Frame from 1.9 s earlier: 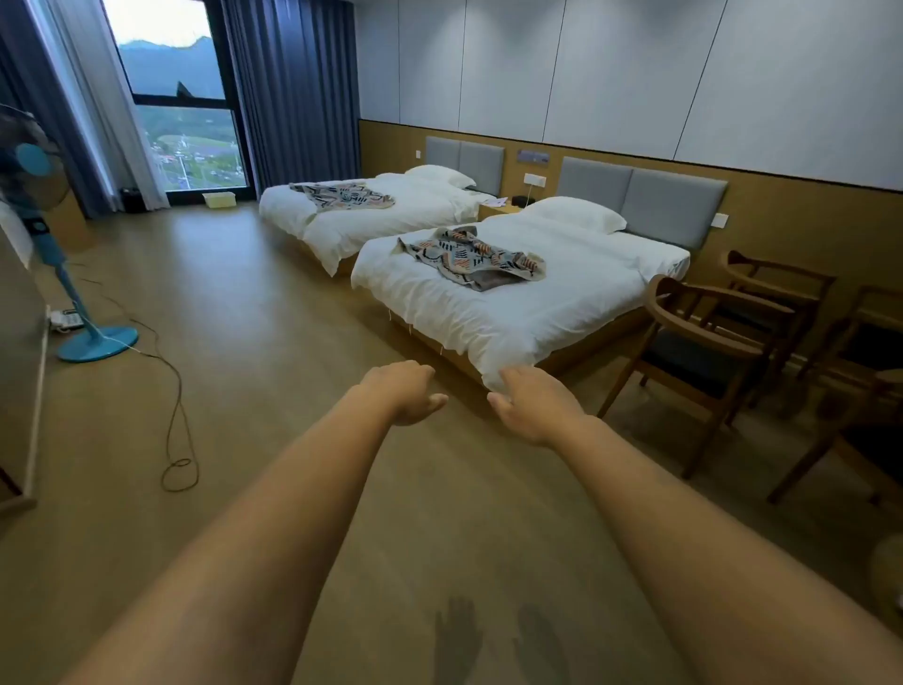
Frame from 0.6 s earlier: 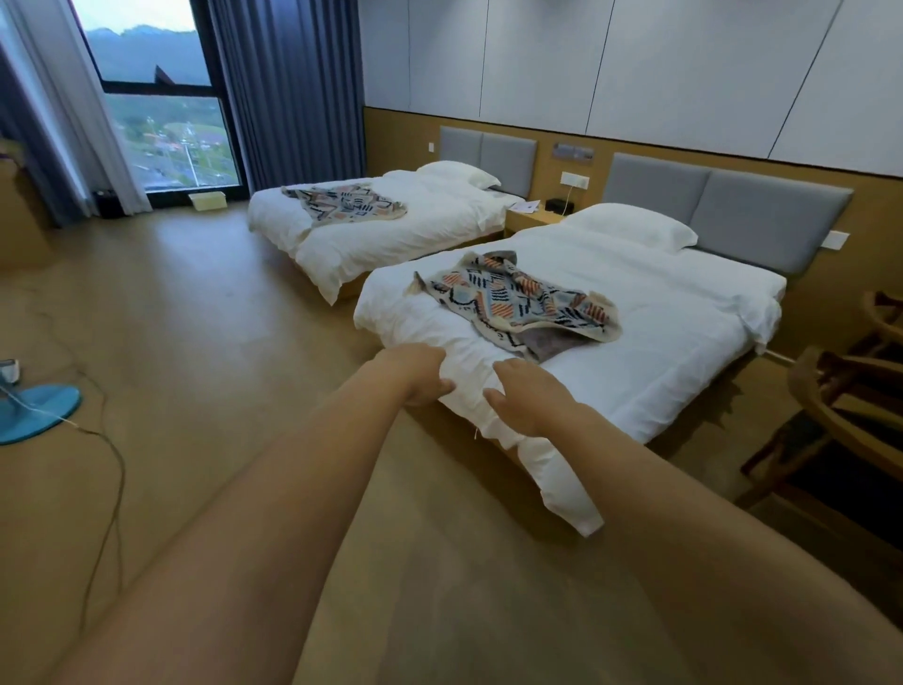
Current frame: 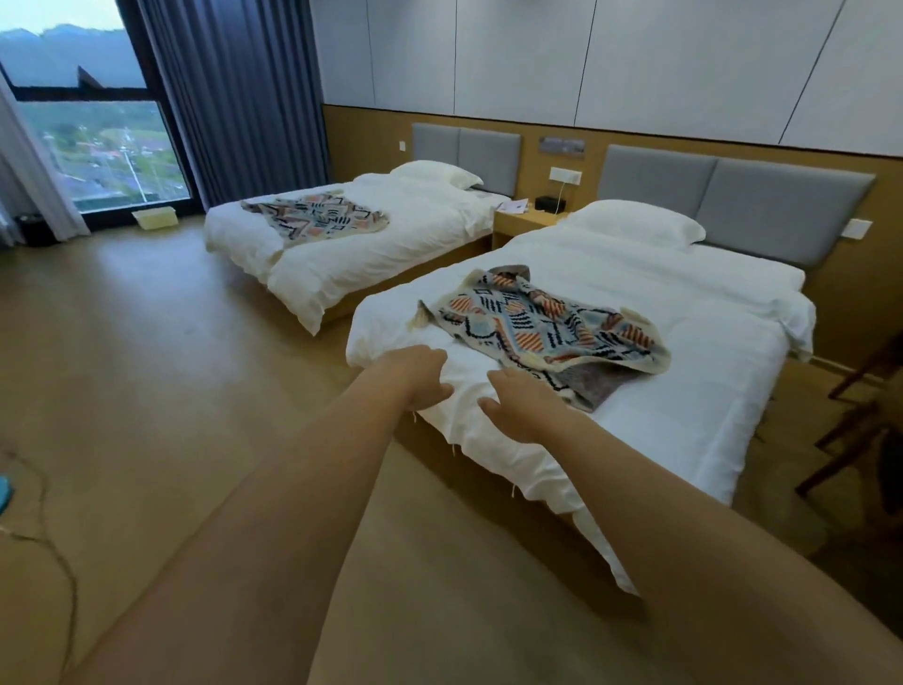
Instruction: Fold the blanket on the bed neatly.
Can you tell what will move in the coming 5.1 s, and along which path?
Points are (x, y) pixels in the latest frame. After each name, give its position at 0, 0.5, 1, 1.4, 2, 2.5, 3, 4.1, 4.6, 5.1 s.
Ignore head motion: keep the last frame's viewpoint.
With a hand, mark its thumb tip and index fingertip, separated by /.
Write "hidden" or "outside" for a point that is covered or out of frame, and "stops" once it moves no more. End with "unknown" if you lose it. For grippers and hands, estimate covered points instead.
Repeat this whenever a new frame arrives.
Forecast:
patterned knit blanket with tassels: (543, 329) (543, 329) (543, 329) (543, 329) (543, 329) (530, 319) (499, 293) (511, 307) (521, 311) (535, 316)
left hand: (453, 382)/(443, 349) (407, 326)/(404, 305) (419, 272)/(421, 259) (418, 276)/(425, 272) (416, 296)/(419, 294) (427, 305)/(428, 306) (389, 291)/(396, 293) (450, 322)/(459, 324) (496, 349)/(504, 351) (532, 365)/(544, 362)
right hand: (479, 395)/(489, 375) (422, 321)/(434, 313) (431, 278)/(441, 282) (429, 280)/(440, 282) (429, 298)/(438, 299) (432, 309)/(436, 313) (402, 300)/(402, 301) (457, 330)/(462, 335) (509, 353)/(513, 357) (545, 372)/(556, 371)

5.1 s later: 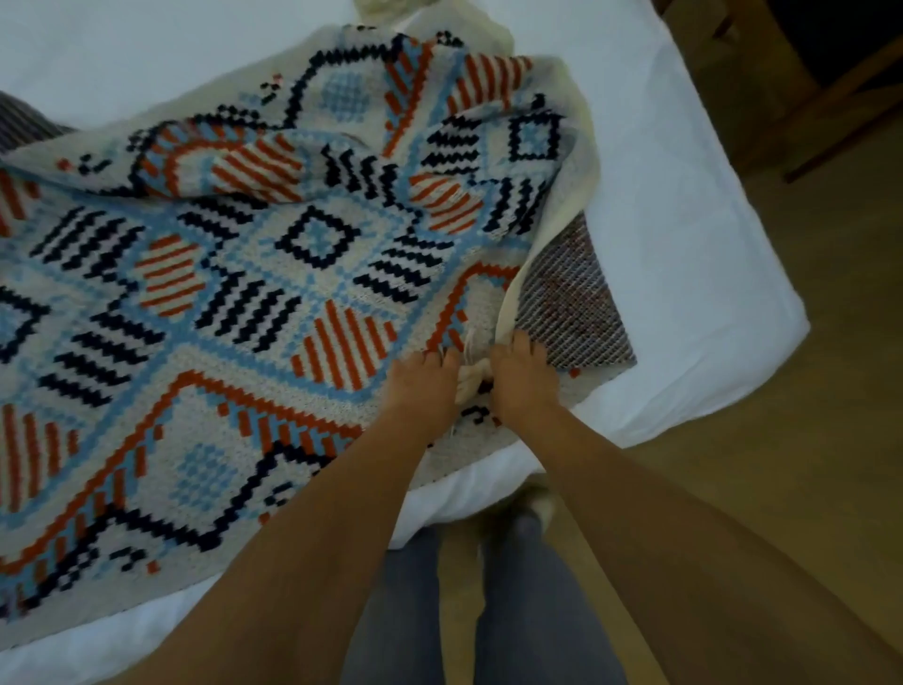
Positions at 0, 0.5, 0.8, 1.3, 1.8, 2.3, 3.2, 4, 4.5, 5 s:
patterned knit blanket with tassels: (296, 268) (391, 242) (458, 240) (450, 242) (374, 229) (324, 203) (357, 196) (390, 170) (326, 252) (326, 252)
left hand: (461, 396)/(451, 347) (629, 364)/(610, 336) (662, 378)/(645, 334) (667, 370)/(641, 333) (581, 241)/(554, 217) (454, 80)/(433, 70) (403, 16)/(405, 17) outside (466, 30)/outside (430, 120)/(397, 80)
right hand: (499, 380)/(496, 345) (677, 327)/(661, 312) (802, 320)/(791, 308) (735, 319)/(724, 299) (637, 208)/(624, 199) (501, 70)/(500, 68) outside outside (486, 38)/(497, 3) (469, 108)/(478, 59)

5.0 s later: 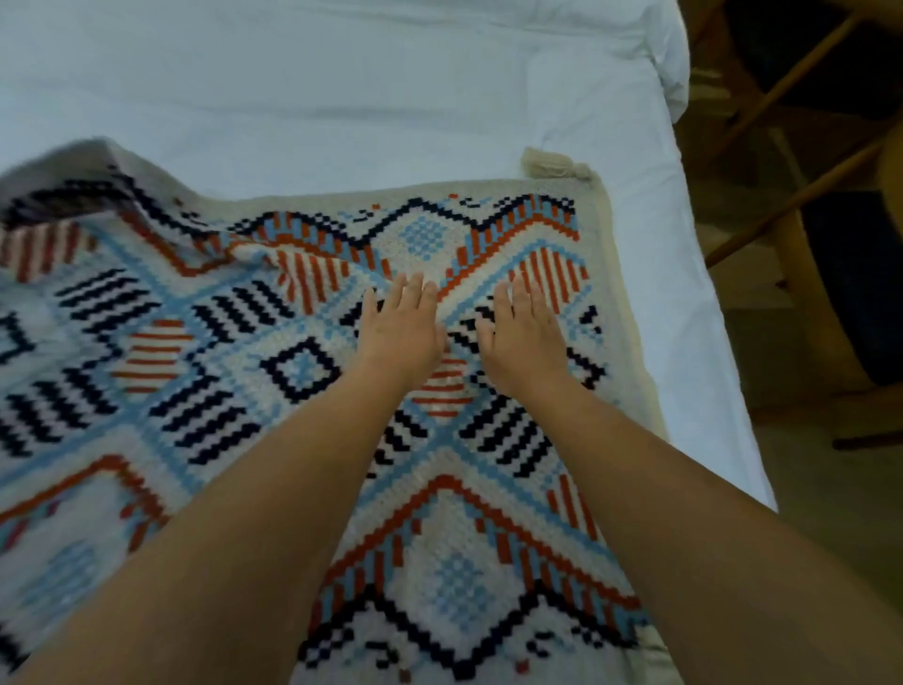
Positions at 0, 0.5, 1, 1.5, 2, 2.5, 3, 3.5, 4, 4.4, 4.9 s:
patterned knit blanket with tassels: (296, 381) (296, 381) (296, 381) (296, 381) (267, 375) (182, 283) (199, 299) (238, 330) (318, 375) (308, 334) (318, 327)
left hand: (440, 314)/(426, 271) (248, 388)/(222, 324) outside outside outside/(2, 212) outside (19, 162)/(20, 135) (86, 160)/(93, 134) (295, 208)/(297, 193) (300, 156)/(311, 155) (372, 191)/(361, 159)
right hand: (481, 317)/(506, 277) (319, 398)/(348, 334) outside outside/(15, 232) (40, 202)/(13, 146) (21, 116)/(20, 117) (30, 173)/(52, 149) (167, 155)/(178, 153) (362, 211)/(361, 201) (402, 162)/(387, 159) (395, 194)/(400, 162)

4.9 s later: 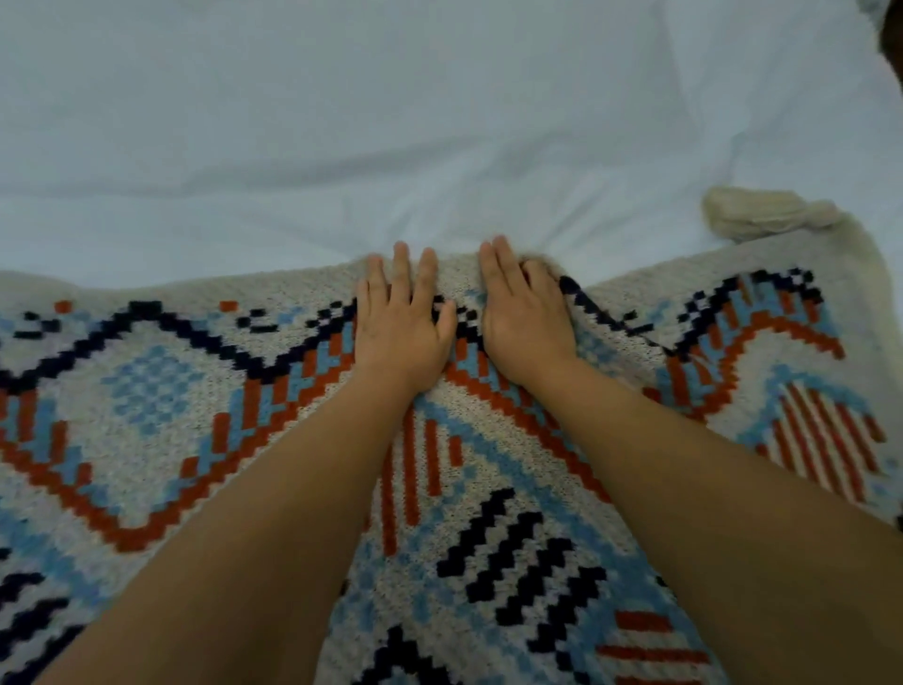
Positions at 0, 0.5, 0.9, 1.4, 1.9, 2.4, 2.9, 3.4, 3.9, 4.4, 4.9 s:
patterned knit blanket with tassels: (409, 579) (413, 655) (564, 581) (666, 496) (654, 492) outside outside outside outside outside outside
left hand: (451, 297)/(424, 242) (520, 347)/(495, 287) (678, 302)/(660, 258) (729, 237)/(751, 219) (787, 281)/(734, 226) (896, 560)/(843, 477) outside outside outside outside outside
right hand: (488, 295)/(490, 238) (568, 338)/(568, 304) (792, 277)/(768, 257) (882, 211)/(866, 192) (833, 244)/(895, 200) outside outside outside outside outside outside

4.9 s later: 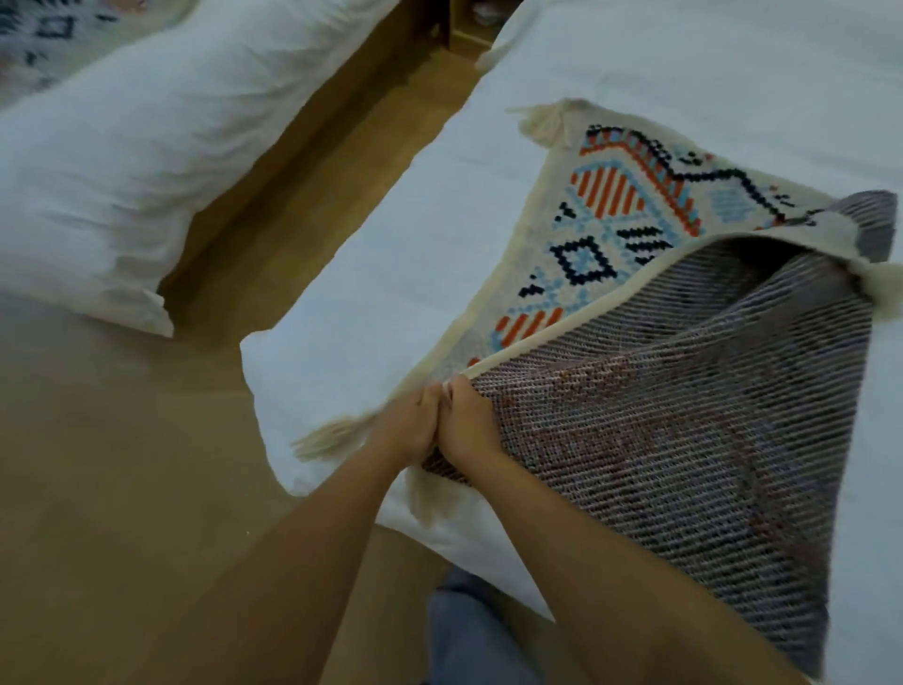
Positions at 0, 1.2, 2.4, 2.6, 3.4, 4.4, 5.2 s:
patterned knit blanket with tassels: (649, 367) (613, 324) (648, 279) (675, 285) (656, 210) (642, 151) (641, 173)
left hand: (434, 383)/(441, 398) (435, 302)/(437, 310) (693, 220)/(708, 211) (734, 230)/(778, 204) (631, 101)/(657, 99) (573, 74)/(574, 77) (589, 89)/(608, 89)
right hand: (445, 385)/(445, 408) (442, 338)/(446, 352) (656, 234)/(653, 243) (678, 231)/(679, 246) (606, 148)/(623, 154) (596, 87)/(602, 91) (562, 105)/(577, 108)

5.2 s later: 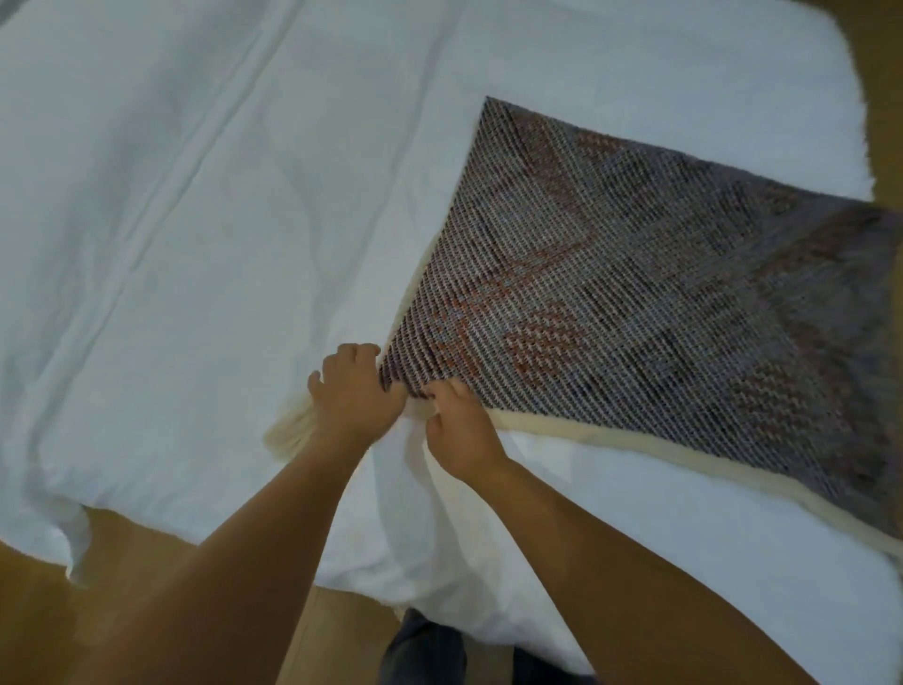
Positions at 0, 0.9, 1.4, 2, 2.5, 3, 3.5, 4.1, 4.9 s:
patterned knit blanket with tassels: (656, 304) (682, 298) (727, 295) (655, 275) (562, 274) (542, 265) (543, 266) (538, 269) (531, 256)
left hand: (396, 375)/(373, 348) (878, 350)/(850, 328) (859, 353)/(845, 297) (742, 239)/(748, 255) (492, 170)/(488, 184) (465, 210)/(442, 212) (424, 324)/(410, 331) (413, 325)/(405, 334) (520, 115)/(488, 116)
right hand: (440, 411)/(427, 389) (880, 385)/(902, 385) (854, 391)/(864, 409) (747, 337)/(743, 334) (475, 261)/(482, 255) (421, 298)/(448, 296) (394, 357)/(408, 349) (425, 359)/(417, 356) (565, 159)/(573, 157)

